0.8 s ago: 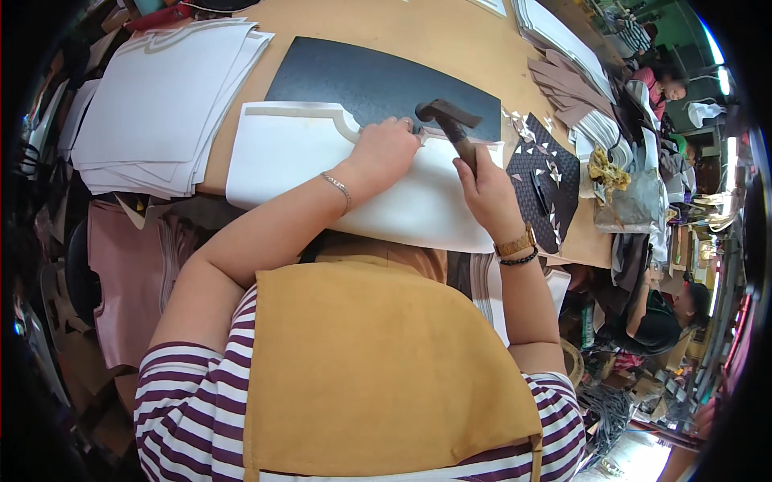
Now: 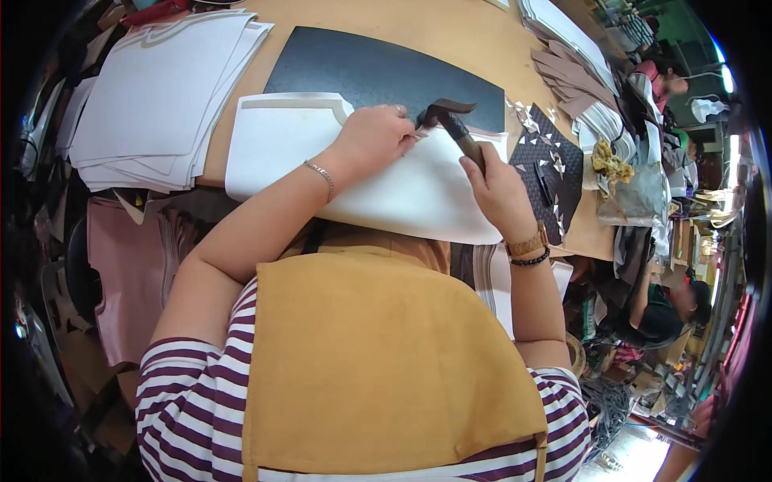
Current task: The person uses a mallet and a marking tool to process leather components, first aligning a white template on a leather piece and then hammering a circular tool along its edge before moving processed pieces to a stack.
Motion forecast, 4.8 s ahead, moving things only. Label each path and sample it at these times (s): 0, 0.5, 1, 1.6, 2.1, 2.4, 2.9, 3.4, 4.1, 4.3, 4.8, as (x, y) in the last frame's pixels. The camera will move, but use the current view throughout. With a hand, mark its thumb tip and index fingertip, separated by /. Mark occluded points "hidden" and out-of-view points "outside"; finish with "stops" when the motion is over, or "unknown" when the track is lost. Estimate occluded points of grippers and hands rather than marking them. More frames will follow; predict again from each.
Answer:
metal hammer with wooden handle: (458, 131) (448, 137) (450, 137) (466, 118) (470, 100) (437, 115) (430, 138) (417, 156) (415, 152) (411, 159) (410, 164)
white leather panel with curved folded edge: (368, 172) (367, 172) (366, 172) (378, 168) (420, 174) (421, 171) (429, 171) (427, 172) stops
left hand: (409, 141)/(405, 137) (401, 144)/(396, 138) (384, 149)/(384, 144) (396, 114)/(391, 108) (387, 138)/(381, 129) (384, 144)/(382, 130) (385, 158)/(374, 146) (376, 165)/(370, 153) (357, 164)/(357, 160) (358, 165)/(358, 160) (344, 160)/(346, 150)
right hand: (463, 161)/(476, 160) (458, 171)/(470, 170) (454, 171)/(467, 171) (468, 149)/(481, 148) (474, 131)/(483, 133) (447, 146)/(461, 142) (440, 172)/(454, 173) (431, 188)/(447, 185) (427, 183)/(445, 181) (429, 190)/(447, 185) (425, 198)/(446, 197)

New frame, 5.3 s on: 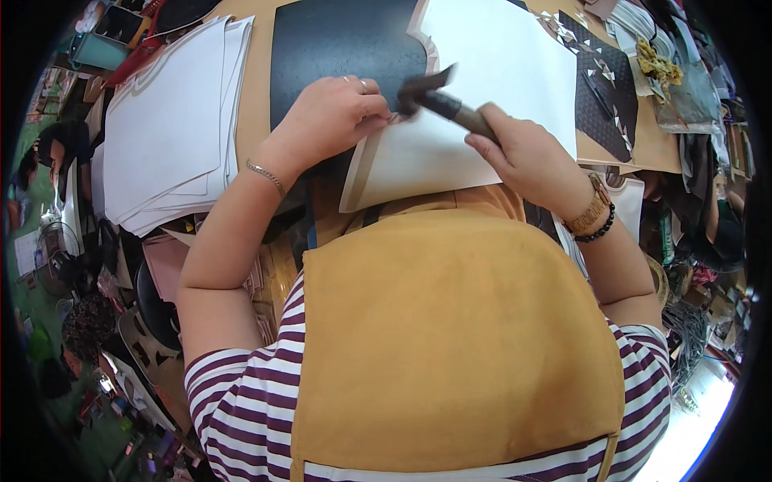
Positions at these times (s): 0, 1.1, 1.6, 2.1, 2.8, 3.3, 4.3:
metal hammer with wooden handle: (445, 106) (414, 101) (442, 78) (434, 62) (411, 65) (406, 90) (440, 51)
left hand: (383, 120)/(377, 117) (387, 146)/(347, 73) (387, 97)/(363, 75) (374, 103)/(380, 82) (360, 120)/(364, 98) (351, 147)/(352, 126) (357, 194)/(353, 185)
right hand: (471, 141)/(490, 132) (440, 128)/(458, 116) (462, 109)/(480, 105) (453, 95)/(470, 88) (435, 99)/(451, 90) (426, 120)/(440, 106) (439, 102)/(446, 89)

